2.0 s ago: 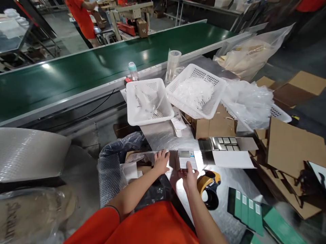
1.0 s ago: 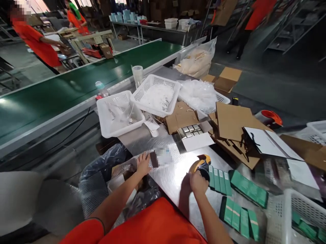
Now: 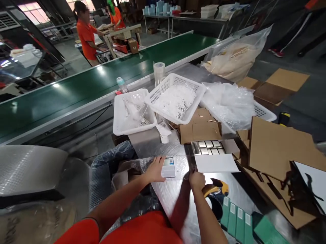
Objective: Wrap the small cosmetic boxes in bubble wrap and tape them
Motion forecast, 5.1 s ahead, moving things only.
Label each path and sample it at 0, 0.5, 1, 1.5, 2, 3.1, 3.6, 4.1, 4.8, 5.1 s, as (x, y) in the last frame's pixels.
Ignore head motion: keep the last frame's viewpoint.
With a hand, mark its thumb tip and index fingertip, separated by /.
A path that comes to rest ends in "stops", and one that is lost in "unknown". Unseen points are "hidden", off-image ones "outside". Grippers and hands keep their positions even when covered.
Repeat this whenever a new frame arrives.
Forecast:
small white cosmetic box: (168, 167) (168, 168) (164, 167) (164, 167) (164, 168) (162, 171) (161, 172) (167, 170) (182, 171) (181, 170)
bubble wrap strip: (144, 167) (144, 167) (141, 167) (138, 169) (138, 170) (136, 173) (136, 173) (142, 171) (145, 176) (139, 178)
left hand: (163, 181)/(166, 157) (163, 182)/(165, 158) (161, 182)/(164, 157) (159, 166)/(155, 160) (163, 178)/(160, 156) (155, 174)/(155, 157) unknown
right hand: (192, 170)/(194, 171) (192, 169)/(193, 170) (191, 169)/(192, 171) (175, 170)/(175, 173) (169, 170)/(170, 171) (155, 177)/(154, 176) (151, 185)/(151, 176) (170, 170)/(173, 165) (172, 171)/(186, 166) (175, 171)/(189, 165)

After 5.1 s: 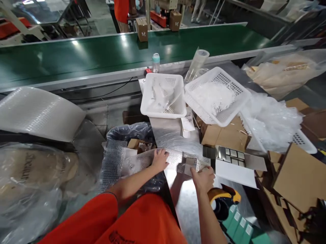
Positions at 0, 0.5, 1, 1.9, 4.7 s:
small white cosmetic box: (197, 167) (194, 166) (194, 166) (193, 166) (188, 168)
left hand: (167, 162)/(169, 154) (134, 151)/(129, 152) (129, 146)/(128, 147) (168, 170)/(174, 161) unknown
right hand: (192, 166)/(207, 166) (194, 166)/(209, 167) (194, 168)/(209, 167) (195, 167)/(209, 167) (192, 167)/(199, 167)

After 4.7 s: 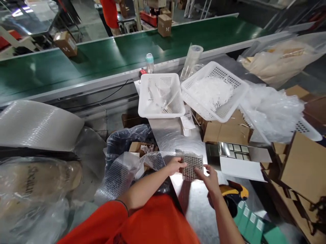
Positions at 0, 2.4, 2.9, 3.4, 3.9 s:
bubble wrap strip: (159, 161) (173, 170) (172, 170) (181, 169) (181, 169)
right hand: (196, 166)/(203, 164) (193, 168)/(196, 162) (191, 170)/(191, 161) outside outside

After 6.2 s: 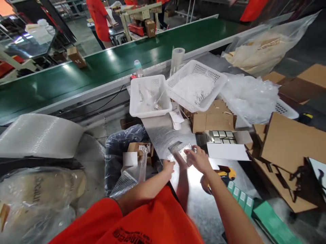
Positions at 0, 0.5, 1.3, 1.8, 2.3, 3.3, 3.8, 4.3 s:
small white cosmetic box: (184, 154) (182, 157) (179, 166) (180, 168) (174, 165) (179, 169) (185, 149) hidden
bubble wrap strip: (180, 156) (188, 158) (183, 171) (182, 174) (171, 166) (180, 178) (187, 151) hidden
yellow tape dispenser: (219, 178) (219, 178) (217, 179) (208, 196) (183, 177) (174, 208) (184, 173) (183, 174)
right hand: (190, 157)/(185, 150) (186, 161)/(191, 153) (206, 182)/(209, 182) (207, 201)/(204, 203) (186, 179)/(185, 188) (176, 222)/(173, 225) (186, 178)/(181, 183) (184, 180)/(180, 185)

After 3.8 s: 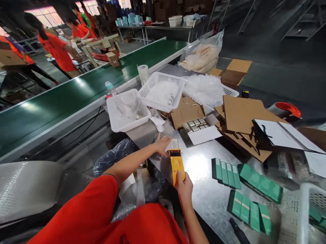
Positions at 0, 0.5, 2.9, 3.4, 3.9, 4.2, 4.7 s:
yellow tape dispenser: (177, 167) (177, 169) (197, 171) stops

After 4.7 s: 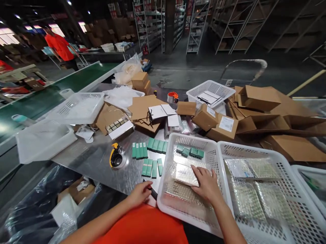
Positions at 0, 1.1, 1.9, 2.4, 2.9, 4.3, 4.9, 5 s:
yellow tape dispenser: (117, 157) (113, 154) (74, 150) stops
small green box: (134, 150) (134, 150) (134, 150) (139, 150) (121, 166) (119, 163) (116, 163) (116, 164)
small green box: (145, 167) (145, 167) (145, 167) (145, 167) (149, 163) (123, 162) (120, 161) (119, 164)
small green box: (150, 144) (150, 144) (150, 144) (150, 144) (150, 144) (154, 141) (147, 139) (137, 148)
left hand: (151, 192)/(153, 184) (111, 166)/(112, 167) (85, 156)/(90, 152) (135, 160)/(139, 141) (119, 173)/(124, 153) (124, 170)/(128, 162) (121, 171)/(124, 162) (119, 171)/(124, 160)
right hand: (196, 185)/(191, 167) (144, 164)/(160, 158) (148, 167)/(155, 159) (151, 167)/(153, 165) (148, 170)/(150, 170) (149, 139)/(152, 137) (142, 140)/(146, 137) (135, 147)/(137, 144)

